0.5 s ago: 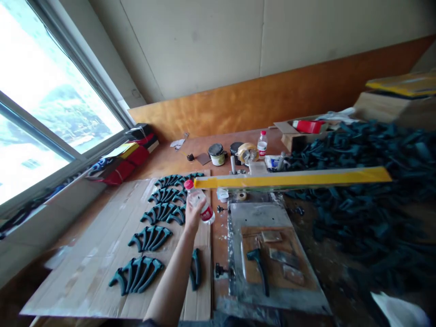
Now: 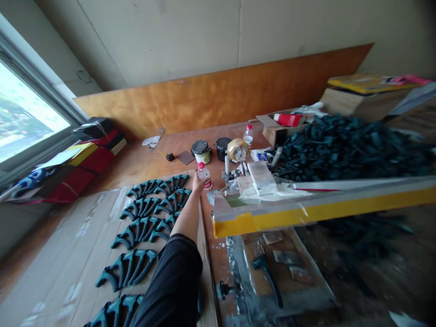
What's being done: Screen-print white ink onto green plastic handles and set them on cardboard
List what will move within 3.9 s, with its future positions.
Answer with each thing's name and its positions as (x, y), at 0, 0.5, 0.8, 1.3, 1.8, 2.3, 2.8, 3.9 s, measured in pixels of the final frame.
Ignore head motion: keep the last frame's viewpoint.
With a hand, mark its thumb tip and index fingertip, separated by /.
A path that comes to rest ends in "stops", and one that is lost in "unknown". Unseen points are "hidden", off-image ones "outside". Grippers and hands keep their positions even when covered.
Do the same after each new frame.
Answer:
clear bottle with red cap: (202, 191) (205, 174) stops
white wiping tissue: hidden hidden (372, 300) outside outside outside outside (375, 284)
green plastic handle: (268, 277) (268, 277) (262, 269) (315, 308) outside outside (340, 313) (350, 314)

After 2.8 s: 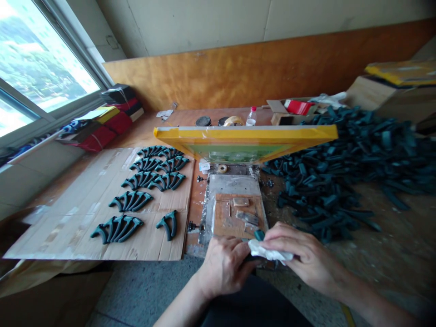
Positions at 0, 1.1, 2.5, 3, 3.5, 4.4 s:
white wiping tissue: (267, 252) (267, 205) (250, 143) (251, 141) (251, 141) hidden
green plastic handle: (258, 240) (264, 241) hidden hidden (265, 213) (295, 187)
left hand: (257, 263)/(251, 256) (262, 255)/(255, 247) unknown
right hand: (274, 251)/(260, 250) (276, 218)/(260, 214) (254, 153)/(250, 153) (265, 167)/(263, 159) (293, 179)/(288, 175) (313, 188)/(309, 188)

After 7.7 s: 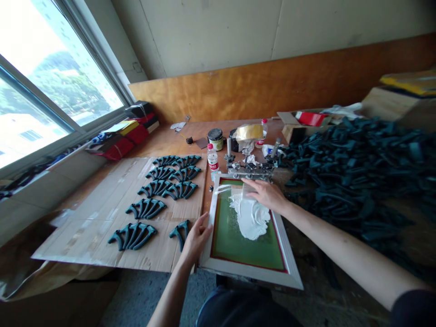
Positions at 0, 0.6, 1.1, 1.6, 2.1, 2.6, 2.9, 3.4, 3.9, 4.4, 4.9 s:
yellow-edged printing screen frame: (249, 229) (264, 156) (264, 156) (264, 156) (255, 214) (245, 226) (245, 227) (252, 227) (263, 156) stops
small ink squeegee: (249, 190) hidden hidden hidden (251, 175) (251, 219) (249, 224) (250, 185) hidden hidden hidden
green plastic handle: hidden (254, 221) (176, 235) (171, 242) stops
green plastic handle: hidden hidden hidden (265, 221) hidden hidden hidden hidden (253, 221) (165, 255) (165, 252)
green plastic handle: hidden hidden hidden hidden hidden hidden hidden hidden hidden (314, 230) (252, 223)
left hand: (211, 224)/(208, 215) (205, 178)/(213, 178) (181, 236)/(186, 245) unknown
right hand: (249, 195)/(244, 180) (261, 221)/(265, 223) (304, 227)/(293, 224) (276, 223)/(264, 215) (277, 207)/(276, 203) (259, 219)/(256, 223) (261, 227)/(256, 231) (254, 184)/(253, 169) (258, 221)/(263, 223) (319, 231)/(305, 222) (261, 225)/(250, 221)

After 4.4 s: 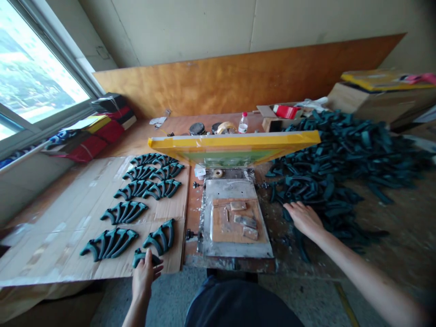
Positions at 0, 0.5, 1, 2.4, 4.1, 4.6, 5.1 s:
yellow-edged printing screen frame: (233, 148) (233, 148) (230, 216) (230, 206) (217, 155) stops
green plastic handle: (154, 243) (154, 243) (154, 243) (154, 243) (154, 243) (154, 230) (155, 209)
green plastic handle: (146, 259) (142, 257) (142, 257) (142, 257) (142, 257) (144, 237) (147, 211)
green plastic handle: (289, 214) (234, 216) hidden hidden (137, 262) (140, 245) (137, 218)
green plastic handle: (170, 232) (170, 232) (170, 232) (170, 232) (170, 232) (178, 224) (172, 208)
green plastic handle: (163, 237) (163, 237) (163, 237) (163, 237) (163, 237) (163, 228) (161, 209)
left hand: (154, 247)/(160, 255) (163, 196)/(168, 200) (182, 213)/(189, 209) (171, 193)/(186, 195) (152, 254)/(146, 257) (176, 236)/(167, 228) (168, 219)/(161, 208)
right hand: (293, 215)/(281, 208) (243, 215)/(232, 213) (257, 185)/(255, 178) (251, 170)/(249, 164) unknown

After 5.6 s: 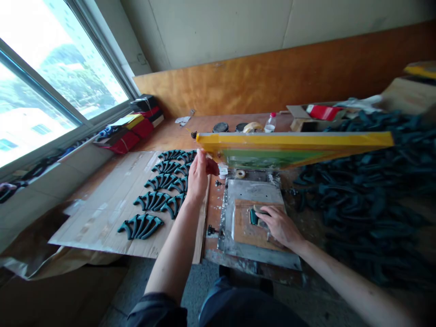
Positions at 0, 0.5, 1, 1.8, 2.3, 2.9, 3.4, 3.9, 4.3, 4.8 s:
yellow-edged printing screen frame: (290, 148) (257, 222) (252, 220) (260, 208) (263, 149) (263, 149) (275, 148) (252, 219) stops
small ink squeegee: (259, 170) (259, 170) (261, 223) (259, 172) hidden hidden hidden (257, 189) (269, 224) (258, 193)
green plastic handle: (258, 216) hidden hidden hidden (256, 211) (191, 230) stops
green plastic handle: hidden hidden hidden hidden hidden (325, 257) (258, 216) hidden hidden hidden
left hand: (200, 152)/(212, 154) (214, 218)/(214, 211) (217, 223)/(216, 214) (206, 194)/(216, 196) (242, 207)/(250, 214) (197, 234)/(193, 240) (199, 147)/(217, 157) (218, 225)/(214, 213) (218, 224)/(215, 215) (218, 221)/(214, 211)
right hand: (262, 218)/(252, 211) (287, 200)/(284, 191) (270, 221)/(268, 226) (281, 169)/(280, 164) (261, 218)/(263, 221) (329, 255)/(336, 267) (261, 218)/(252, 216) (263, 193)/(262, 182) (270, 224)/(268, 229) (259, 198)/(252, 186)

